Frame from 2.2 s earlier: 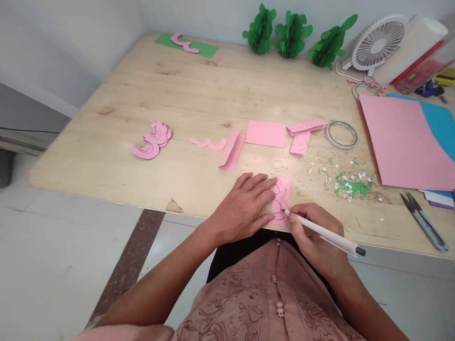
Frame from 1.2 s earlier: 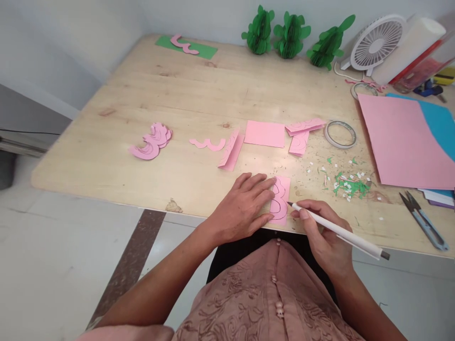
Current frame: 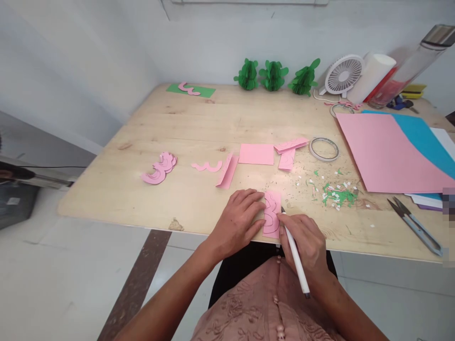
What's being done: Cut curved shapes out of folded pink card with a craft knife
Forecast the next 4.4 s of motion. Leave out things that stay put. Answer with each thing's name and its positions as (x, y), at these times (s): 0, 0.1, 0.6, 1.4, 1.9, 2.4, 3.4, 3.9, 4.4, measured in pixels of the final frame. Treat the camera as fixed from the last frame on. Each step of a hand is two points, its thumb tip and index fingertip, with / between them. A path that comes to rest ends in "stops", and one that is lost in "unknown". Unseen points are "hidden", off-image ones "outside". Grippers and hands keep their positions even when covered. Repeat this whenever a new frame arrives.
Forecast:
white pen: (296, 256) (295, 256) (295, 256) (302, 250) (329, 247) (329, 246) (326, 243) stops
pink wavy card template: (271, 214) (271, 214) (272, 215) (274, 226) (298, 218) stops
folded pink card with traced outline: (272, 213) (272, 213) (272, 213) (272, 213) (272, 213) (273, 215) (216, 173) (233, 159) hidden
left hand: (263, 220)/(267, 212) (263, 217)/(266, 211) (262, 214)/(266, 214) (264, 219)/(268, 224) (260, 208)/(265, 202) (266, 200)/(270, 197) (213, 155)/(219, 156) (233, 160)/(237, 159) (230, 151)/(233, 151)
right hand: (285, 230)/(275, 216) (285, 229)/(275, 216) (285, 229)/(275, 214) (285, 227)/(282, 213) (305, 219)/(303, 210) stops

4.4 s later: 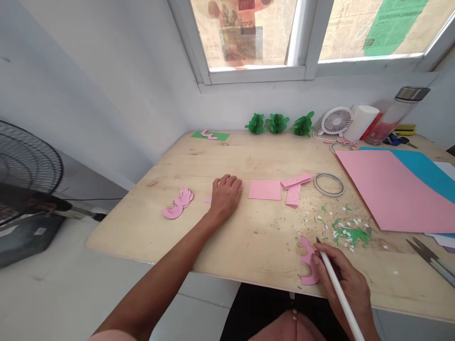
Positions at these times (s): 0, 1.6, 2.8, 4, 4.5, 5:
white pen: (340, 292) (339, 298) (340, 301) (336, 295) stops
folded pink card with traced outline: (296, 180) (304, 180) hidden (235, 191) (239, 192) (233, 197)
folded pink card with traced outline: (293, 195) (293, 195) hidden (232, 198) hidden hidden
left hand: (241, 187)/(244, 186) (298, 181)/(292, 174) unknown

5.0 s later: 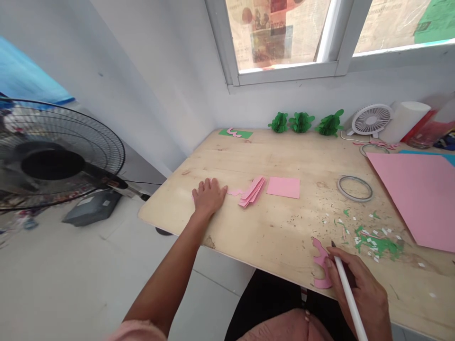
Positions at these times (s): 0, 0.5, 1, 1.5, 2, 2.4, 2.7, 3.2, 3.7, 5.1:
white pen: (349, 296) (349, 295) (349, 298) (348, 297) (349, 298) (347, 298) (338, 286) (330, 252) (332, 220) (332, 219)
pink wavy card template: (321, 262) (321, 262) (320, 263) (320, 263) (321, 263) (320, 262) (310, 250) (303, 225) (300, 212) (314, 206)
pile of pink wavy cutouts: (209, 191) (211, 191) (206, 196) (202, 186) (203, 180) (207, 180) stops
left hand: (224, 187)/(216, 181) (230, 200)/(221, 191) (235, 205)/(224, 194) (230, 185)/(220, 179) (228, 177)/(220, 173) (245, 192)/(245, 182) (286, 224)/(289, 208) (300, 211)/(304, 198) (299, 200)/(307, 192) (285, 196)/(290, 197)
right hand: (330, 262)/(328, 253) (328, 263)/(327, 252) (328, 263)/(327, 252) (328, 262)/(327, 252) (328, 263)/(326, 252) (328, 261)/(324, 252) (317, 249)/(313, 241) (311, 224)/(308, 219) (318, 202)/(311, 195) (317, 201)/(319, 196)

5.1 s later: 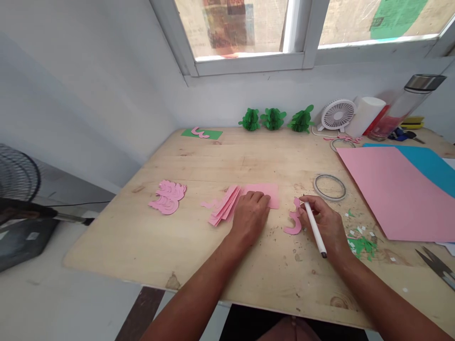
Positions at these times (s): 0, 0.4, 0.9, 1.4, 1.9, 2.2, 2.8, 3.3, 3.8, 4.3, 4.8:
small plain pink card rectangle: (262, 194) (263, 194) (265, 194) (268, 196) (265, 196) (268, 199) (268, 199) (272, 204) stops
left hand: (264, 206)/(269, 205) (268, 202)/(269, 207) (265, 201)/(267, 206) (265, 207)/(268, 208) (265, 206)/(265, 215) (262, 204)/(265, 213) (268, 208)/(266, 191) (270, 215)/(273, 198) (269, 214)/(269, 198) (271, 215)/(269, 196) (270, 215)/(272, 195)

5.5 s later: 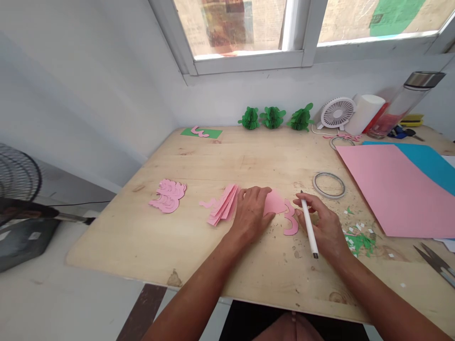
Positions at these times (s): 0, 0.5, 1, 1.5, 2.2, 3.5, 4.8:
white pen: (309, 226) (310, 226) (309, 227) (325, 227) (320, 224) (326, 224) (317, 239)
small plain pink card rectangle: (272, 203) (273, 204) (274, 204) (271, 206) (279, 210) (291, 221) (280, 224)
left hand: (268, 212)/(273, 194) (271, 212)/(272, 193) (273, 212)/(273, 195) (258, 199)/(268, 195) (268, 199)/(273, 196) (298, 227)/(292, 222) (285, 213)/(284, 218)
right hand: (297, 211)/(295, 199) (297, 210)/(294, 199) (296, 211)/(294, 199) (301, 206)/(295, 203) (300, 208)/(302, 193) (299, 209)/(300, 199) (295, 223)/(288, 212)

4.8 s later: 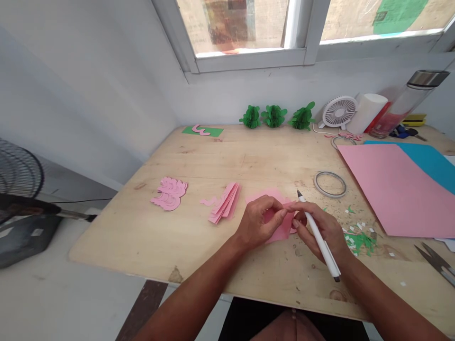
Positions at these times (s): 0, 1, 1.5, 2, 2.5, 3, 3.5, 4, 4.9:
white pen: (318, 237) (315, 237) (318, 233) (330, 221) (326, 225) (323, 227) (320, 229) (318, 229) (321, 225)
small plain pink card rectangle: (281, 223) (281, 228) (283, 228) (287, 223) (287, 218) (288, 217) (287, 217) (287, 219) (292, 225)
left hand: (286, 211)/(285, 216) (294, 222)/(289, 224) (290, 223)/(288, 227) (287, 216)/(284, 221) (289, 216)/(285, 221) (289, 215)/(286, 219) (286, 209)/(282, 215) (284, 204)/(278, 210) (285, 204)/(278, 208)
right hand: (297, 221)/(289, 210) (296, 217)/(290, 208) (298, 214)/(294, 204) (304, 205)/(300, 195) (294, 217)/(296, 197) (292, 217)/(291, 200) (289, 219)/(288, 204) (287, 221)/(285, 206) (293, 214)/(288, 207)

